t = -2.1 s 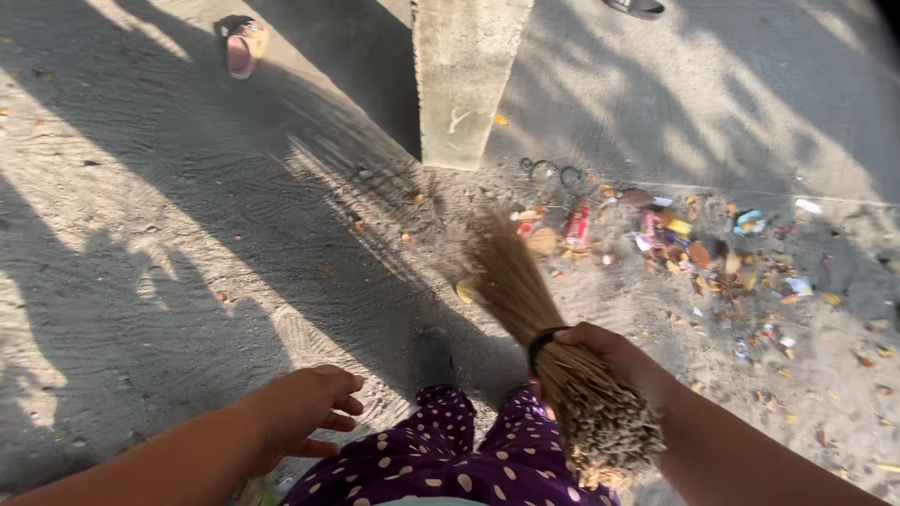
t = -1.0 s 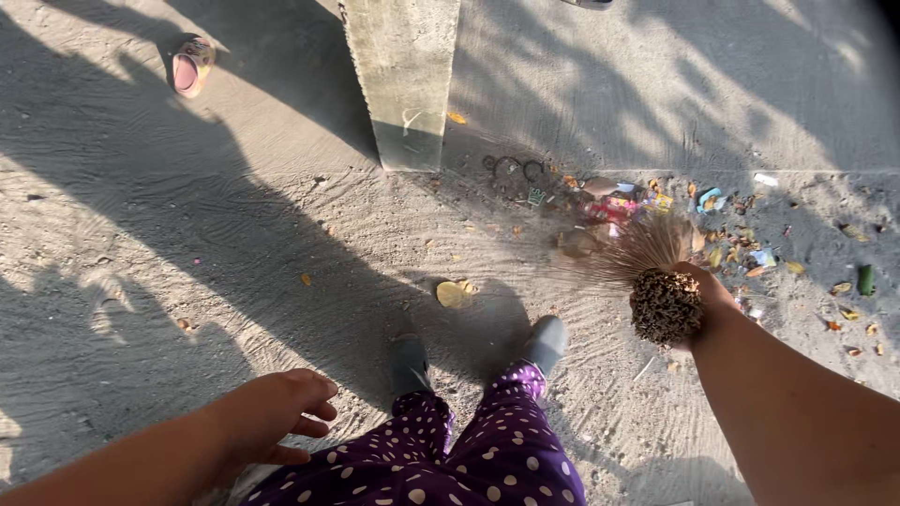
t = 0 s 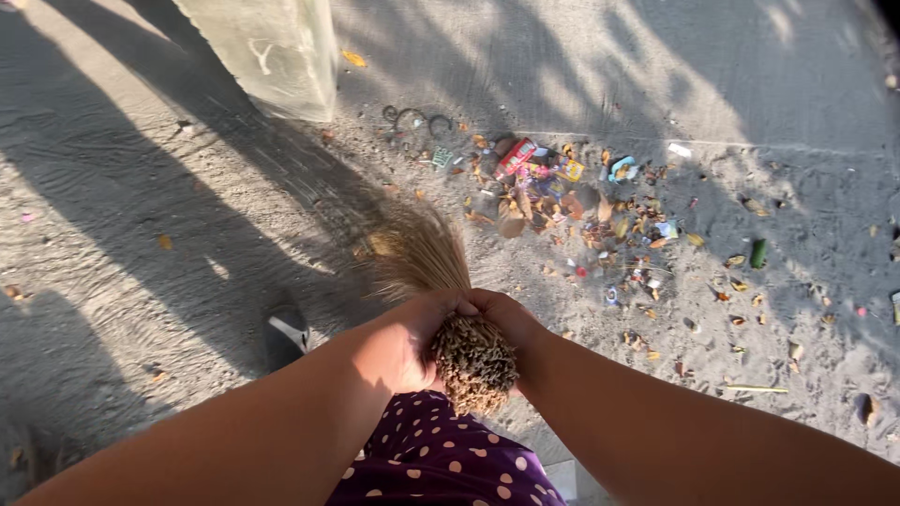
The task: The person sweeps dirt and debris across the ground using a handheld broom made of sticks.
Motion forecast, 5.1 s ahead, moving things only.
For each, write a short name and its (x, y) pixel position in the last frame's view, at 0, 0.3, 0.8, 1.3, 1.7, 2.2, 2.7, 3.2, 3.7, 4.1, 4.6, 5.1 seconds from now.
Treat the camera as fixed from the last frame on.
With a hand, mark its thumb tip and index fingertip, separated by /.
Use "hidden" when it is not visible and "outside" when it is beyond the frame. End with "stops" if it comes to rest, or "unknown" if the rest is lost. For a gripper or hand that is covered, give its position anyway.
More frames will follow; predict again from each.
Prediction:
stick broom: (444, 298) (507, 310) (442, 296) (443, 325) (491, 284) (416, 319) (491, 286) (417, 257) (524, 298) (169, 304) outside (108, 231)
left hand: (472, 315)/(490, 328) (504, 332)/(522, 351) (465, 299)/(471, 321) (473, 337)/(481, 338) (512, 297)/(523, 307) (468, 323)/(486, 333) (510, 291)/(523, 303) (447, 256)/(460, 265) (520, 295)/(527, 312) (178, 314)/(220, 323) outside (108, 238)/(132, 256)
right hand: (461, 300)/(449, 314) (492, 317)/(470, 331) (453, 289)/(436, 300) (452, 332)/(431, 350) (494, 280)/(481, 292) (436, 319)/(436, 330) (490, 280)/(474, 293) (425, 249)/(416, 266) (514, 281)/(491, 298) (188, 310)/(180, 324) outside (97, 214)/(64, 238)

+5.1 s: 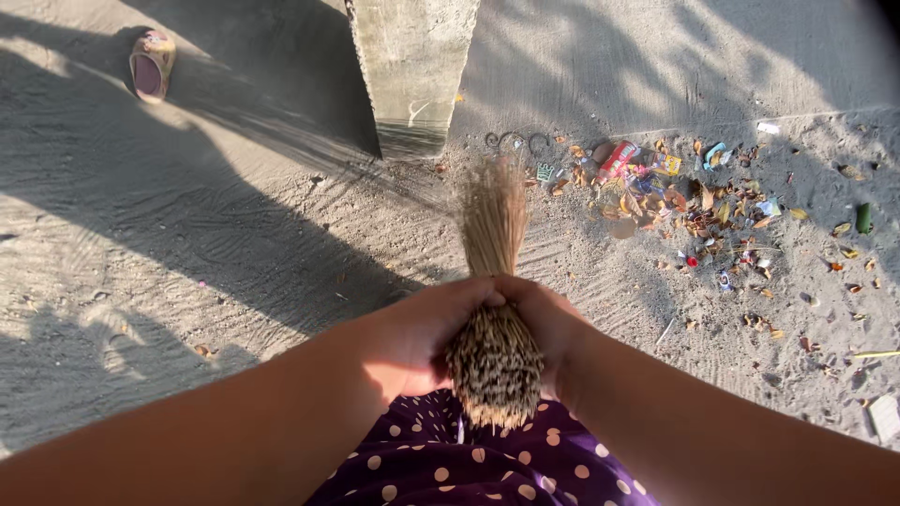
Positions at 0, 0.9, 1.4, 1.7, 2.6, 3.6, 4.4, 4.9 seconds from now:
stick broom: (494, 295) (765, 199) (726, 207) (726, 193) (614, 131) (654, 68) (764, 119) outside
red drink can: (616, 160) (616, 160) (616, 160) (616, 160) (616, 160) (616, 160) (616, 160) (884, 168)
small yellow carton: (669, 164) (669, 164) (669, 164) (669, 164) (669, 164) (669, 164) (669, 164) (840, 146)
left hand: (498, 301)/(509, 312) (681, 194)/(667, 207) (702, 197)/(683, 211) (695, 189)/(675, 204) (672, 98)/(654, 131) (688, 58)/(681, 78) (813, 110)/(806, 126) outside
right hand: (485, 283)/(461, 306) (824, 194)/(778, 195) (744, 194)/(711, 208) (757, 191)/(737, 192) (605, 140)/(584, 146) (654, 78)/(633, 78) (754, 135)/(736, 133) (895, 108)/(869, 109)

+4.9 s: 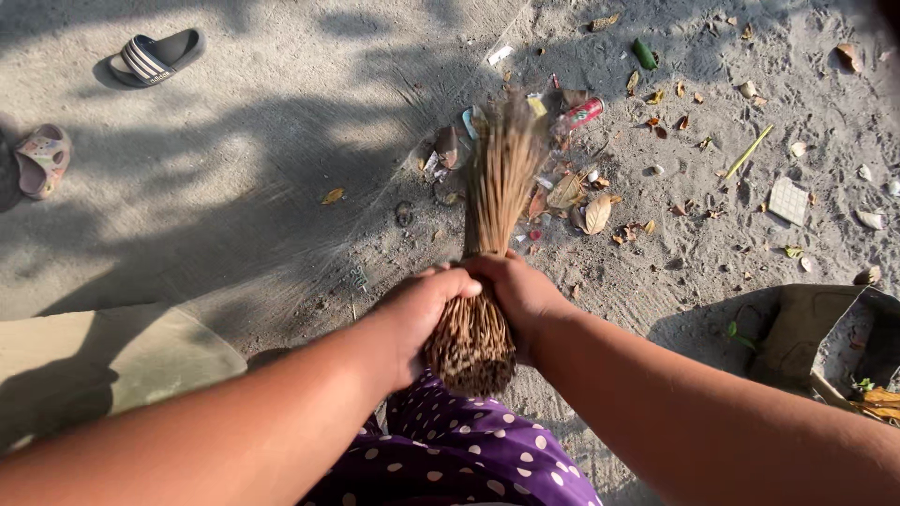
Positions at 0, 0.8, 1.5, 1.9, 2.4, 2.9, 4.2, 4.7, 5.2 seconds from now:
stick broom: (487, 253) (475, 319) (510, 247) (518, 272) (488, 292) (549, 180) (271, 182) outside outside
red drink can: (581, 114) (598, 165) stops
pink snack wrapper: (424, 223) (424, 223) (424, 223) (424, 223) (424, 223) (602, 87) (704, 21) stops
small yellow carton: (536, 105) (513, 86) (513, 86) (513, 86) (513, 86) (513, 86) (513, 86) (561, 65) (650, 22)
brown oval seed pod: (447, 146) (447, 146) (447, 146) (447, 146) (447, 146) outside outside stops
left hand: (470, 288)/(476, 289) (417, 349)/(423, 355) (437, 357)/(441, 364) (455, 349)/(459, 356) (436, 342)/(443, 353) (403, 318)/(407, 327) (220, 160)/(242, 182) (324, 6)/(331, 41) outside
right hand: (465, 266)/(449, 272) (490, 343)/(473, 332) (531, 267)/(516, 260) (539, 290)/(522, 282) (519, 282)/(501, 298) (544, 194)/(529, 208) (287, 167)/(267, 184) outside outside

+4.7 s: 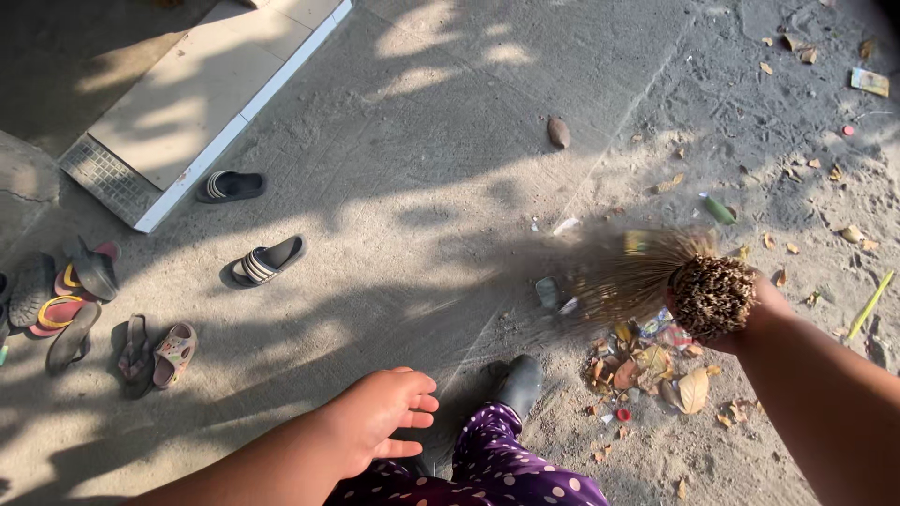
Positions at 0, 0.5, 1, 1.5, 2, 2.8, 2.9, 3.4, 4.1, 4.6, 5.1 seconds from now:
stick broom: (672, 281) (532, 254) (471, 214) (520, 159) (399, 202) (846, 143) outside outside outside outside outside
small yellow carton: (637, 243) (728, 182) (728, 182) (728, 182) (728, 182) (728, 182) (728, 182) (728, 182) hidden hidden hidden
left hand: (428, 387)/(432, 393) (448, 301)/(451, 309) (278, 233)/(291, 245) (296, 205)/(308, 220) (353, 161)/(355, 180) (811, 52)/(824, 75) outside outside outside outside outside
right hand: (719, 272)/(689, 262) (526, 241)/(511, 263) (501, 205)/(485, 212) (518, 154)/(510, 182) (441, 196)/(428, 201) (889, 161)/(855, 130) outside (837, 56)/outside outside outside outside

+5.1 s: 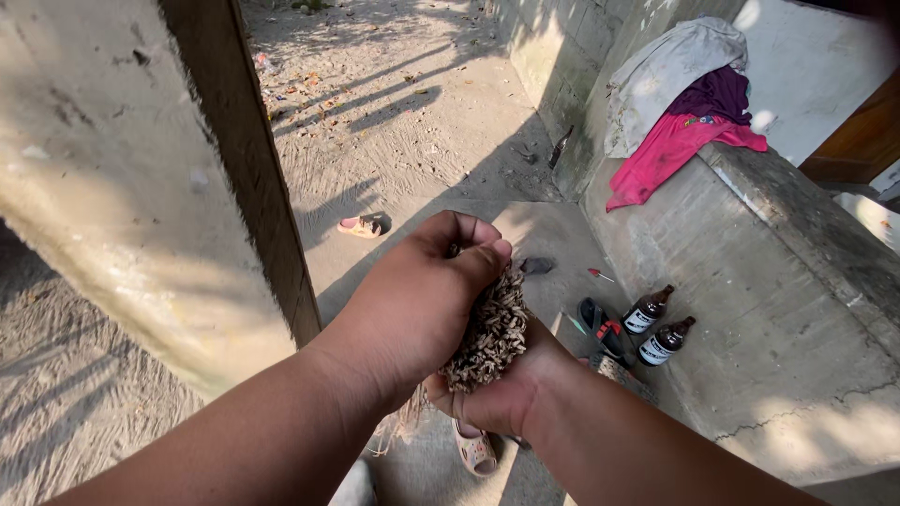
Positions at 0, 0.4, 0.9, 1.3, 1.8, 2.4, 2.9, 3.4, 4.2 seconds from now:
stick broom: (482, 330) (477, 174) (521, 67) (488, 19) outside outside (364, 24) (361, 27) (353, 26)
left hand: (498, 252)/(505, 250) (487, 106)/(485, 115) (526, 4)/(536, 28) outside outside outside (365, 8)/(368, 16) (357, 5)/(362, 18) (350, 1)/(356, 6)
right hand: (473, 283)/(448, 292) (466, 150)/(451, 150) (510, 51)/(502, 49) (478, 19)/(467, 16) outside outside (367, 36)/(368, 40) (360, 17)/(364, 31) (351, 19)/(353, 30)

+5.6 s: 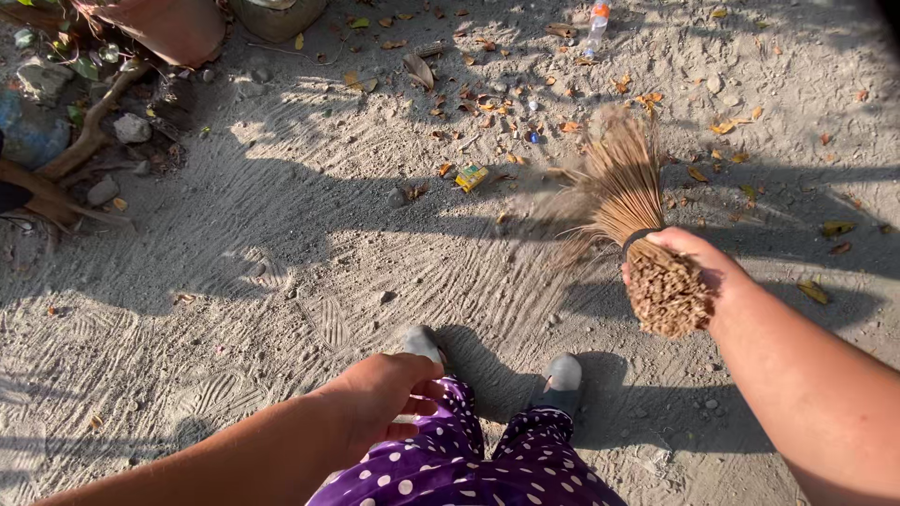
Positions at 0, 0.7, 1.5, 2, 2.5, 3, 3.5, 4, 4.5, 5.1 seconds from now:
stick broom: (643, 239) (532, 231) (478, 182) (630, 18) (507, 49) outside (393, 6) (439, 69) (493, 54) (587, 223)
yellow-green juice box: (471, 177) (471, 177) (471, 177) outside (578, 92) stops
left hand: (433, 367)/(442, 382) (359, 305)/(367, 323) (502, 148)/(501, 197) (638, 10)/(602, 51) (519, 7)/(515, 50) outside outside/(325, 2) outside outside/(424, 1) outside/(591, 26)
right hand: (649, 234)/(631, 249) (560, 213)/(537, 254) (511, 181)/(501, 206) (619, 30)/(615, 34) (526, 61)/(510, 88) outside (416, 14)/outside (444, 74)/(424, 73) (502, 46)/(470, 55) (589, 212)/(548, 217)

